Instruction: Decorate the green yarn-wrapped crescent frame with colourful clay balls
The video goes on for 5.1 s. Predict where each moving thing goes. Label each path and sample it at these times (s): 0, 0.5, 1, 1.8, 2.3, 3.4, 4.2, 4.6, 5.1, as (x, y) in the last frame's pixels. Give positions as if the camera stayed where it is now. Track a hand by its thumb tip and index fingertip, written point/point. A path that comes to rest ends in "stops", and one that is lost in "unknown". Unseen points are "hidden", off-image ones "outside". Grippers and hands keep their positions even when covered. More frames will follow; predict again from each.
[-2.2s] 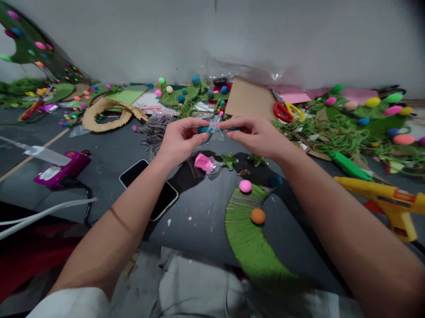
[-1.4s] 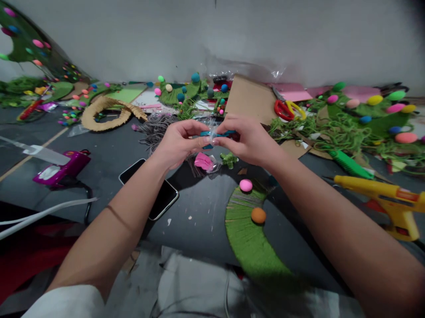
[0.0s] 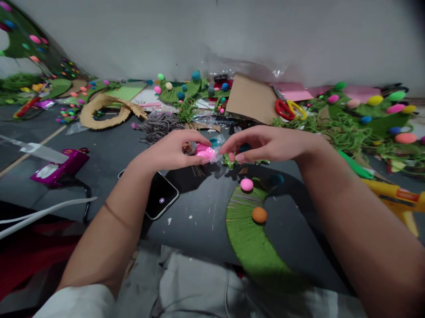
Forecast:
plastic packet of pink clay: (207, 154) (206, 141) (206, 139) (206, 137) (207, 133) (210, 136) (210, 151) (206, 145) (206, 145)
small lump of blue clay: hidden (242, 137) (239, 133) (234, 128) (229, 130) (236, 130) hidden hidden (250, 161)
small lump of pink clay: hidden hidden hidden hidden hidden (226, 131) (280, 154) (260, 158) (253, 155)
left hand: (210, 162)/(212, 149) (209, 151)/(208, 135) (208, 149)/(208, 134) (211, 148)/(208, 132) (215, 145)/(210, 127) (213, 145)/(212, 132) (211, 153)/(224, 140) (257, 165)/(263, 157) (256, 154)/(248, 166)
right hand: (236, 164)/(221, 160) (236, 126)/(230, 150) (228, 126)/(241, 137) (216, 133)/(215, 132) (211, 142)/(210, 133) (223, 132)/(226, 135) (284, 127)/(264, 150) (268, 159)/(254, 141) (250, 165)/(248, 156)

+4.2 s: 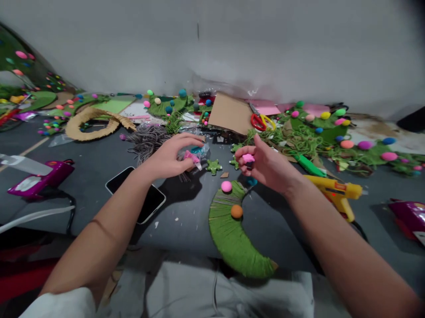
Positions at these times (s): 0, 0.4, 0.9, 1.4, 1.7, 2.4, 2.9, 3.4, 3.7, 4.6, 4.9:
small lump of blue clay: hidden hidden (225, 166) (225, 162) (227, 162) (227, 164) (228, 165) (230, 166) (224, 167) (254, 147) (236, 163)
small lump of pink clay: (248, 159) (233, 163) (227, 160) (226, 159) (231, 158) (230, 161) (228, 164) (231, 162) (229, 165) (259, 146) (238, 161)
left hand: (194, 160)/(206, 148) (232, 169)/(237, 162) (229, 159)/(225, 169) (228, 168)/(227, 160) (226, 170)/(234, 157) (228, 162)/(221, 155) (234, 179)/(232, 157) (234, 183)/(230, 153) (234, 177)/(230, 150) (205, 132)/(233, 139) (195, 125)/(234, 137)
right hand: (248, 138)/(237, 156) (238, 163)/(228, 149) (225, 168)/(223, 161) (227, 163)/(225, 162) (234, 165)/(230, 155) (233, 164)/(231, 162) (227, 168)/(224, 156) (234, 162)/(236, 150) (223, 167)/(225, 169) (250, 148)/(245, 136) (229, 167)/(226, 152)

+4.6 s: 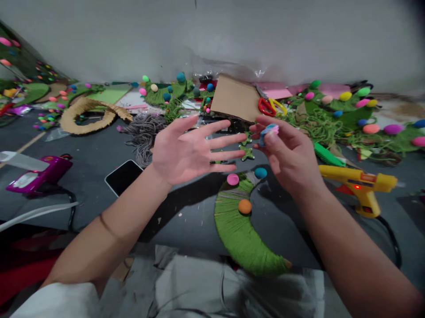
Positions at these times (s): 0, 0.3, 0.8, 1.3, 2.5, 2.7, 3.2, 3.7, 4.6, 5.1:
small lump of blue clay: (266, 133) (245, 153) (253, 141) (229, 165) (228, 163) (227, 156) (228, 156) (232, 150) (232, 153) (234, 148)
small lump of pink clay: (272, 132) (246, 150) (258, 138) (224, 165) hidden hidden hidden hidden hidden hidden
left hand: (207, 115)/(241, 124) (194, 103)/(242, 122) (223, 145)/(228, 136) (232, 173)/(235, 173) (230, 161)/(225, 158) (227, 156)/(224, 154) (232, 170)/(234, 150) (228, 166)/(227, 148) (233, 173)/(230, 137) (231, 170)/(230, 139)
right hand: (261, 135)/(255, 121) (236, 158)/(232, 141) (248, 143)/(249, 144) (224, 172)/(228, 153) (225, 172)/(220, 157) (233, 158)/(230, 155) (226, 163)/(222, 145) (244, 146)/(243, 141) (233, 153)/(234, 142) (242, 143)/(242, 140)

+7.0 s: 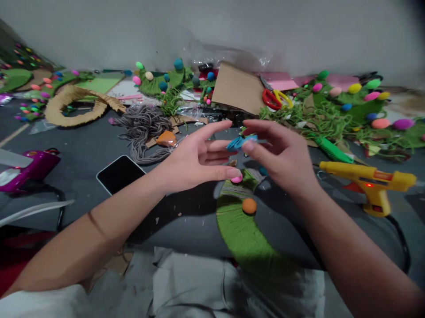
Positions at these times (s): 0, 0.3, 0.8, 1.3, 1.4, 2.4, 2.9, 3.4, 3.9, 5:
small lump of blue clay: (240, 143) (235, 150) (231, 156) (236, 145) (240, 141) (229, 154) (239, 146) (238, 146) (235, 150) (232, 149)
left hand: (239, 175)/(237, 124) (240, 161)/(234, 134) (242, 168)/(237, 129) (235, 147)/(232, 137) (231, 139)/(233, 134) (240, 167)/(234, 135) (241, 175)/(238, 134) (238, 168)/(233, 130) (237, 164)/(233, 132) (236, 161)/(234, 130)
right hand: (239, 143)/(241, 125) (227, 151)/(229, 154) (223, 162)/(223, 147) (244, 141)/(245, 144) (249, 137)/(248, 137) (228, 157)/(228, 148) (243, 142)/(244, 131) (244, 138)/(245, 137) (241, 140)/(244, 144) (235, 147)/(235, 151)

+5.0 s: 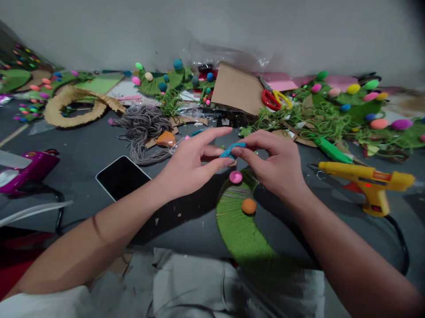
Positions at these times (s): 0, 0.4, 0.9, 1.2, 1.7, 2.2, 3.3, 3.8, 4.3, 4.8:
left hand: (236, 162)/(233, 131) (240, 170)/(233, 126) (239, 173)/(234, 126) (237, 169)/(234, 132) (239, 172)/(235, 129) (239, 173)/(238, 140) (240, 183)/(241, 138) (236, 164)/(229, 147) (227, 135)/(232, 134) (234, 163)/(229, 129)
right hand: (234, 148)/(234, 151) (225, 158)/(226, 141) (239, 145)/(240, 130) (223, 161)/(223, 157) (228, 161)/(229, 141) (240, 146)/(243, 148) (240, 165)/(243, 121) (229, 164)/(223, 153) (238, 153)/(238, 131) (240, 143)/(242, 146)

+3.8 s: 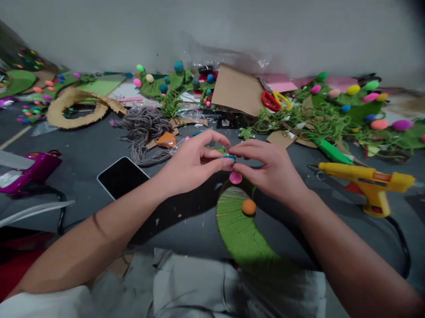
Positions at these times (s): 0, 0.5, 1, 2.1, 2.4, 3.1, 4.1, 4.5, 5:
small lump of blue clay: (230, 158) (233, 151) (232, 153) (232, 153) (239, 143) (235, 148) (236, 147) (230, 152) (232, 149)
left hand: (236, 165)/(229, 148) (228, 136)/(232, 135) (234, 164)/(229, 131) (238, 166)/(233, 131) (242, 177)/(234, 126) (243, 174)/(235, 125) (236, 157)/(229, 128) (241, 166)/(235, 129) (241, 171)/(234, 126)
right hand: (230, 165)/(223, 154) (238, 154)/(238, 132) (240, 144)/(242, 147) (227, 154)/(227, 154) (242, 141)/(245, 126) (233, 148)/(234, 134) (246, 134)/(248, 138) (224, 155)/(226, 156) (225, 156)/(227, 146)

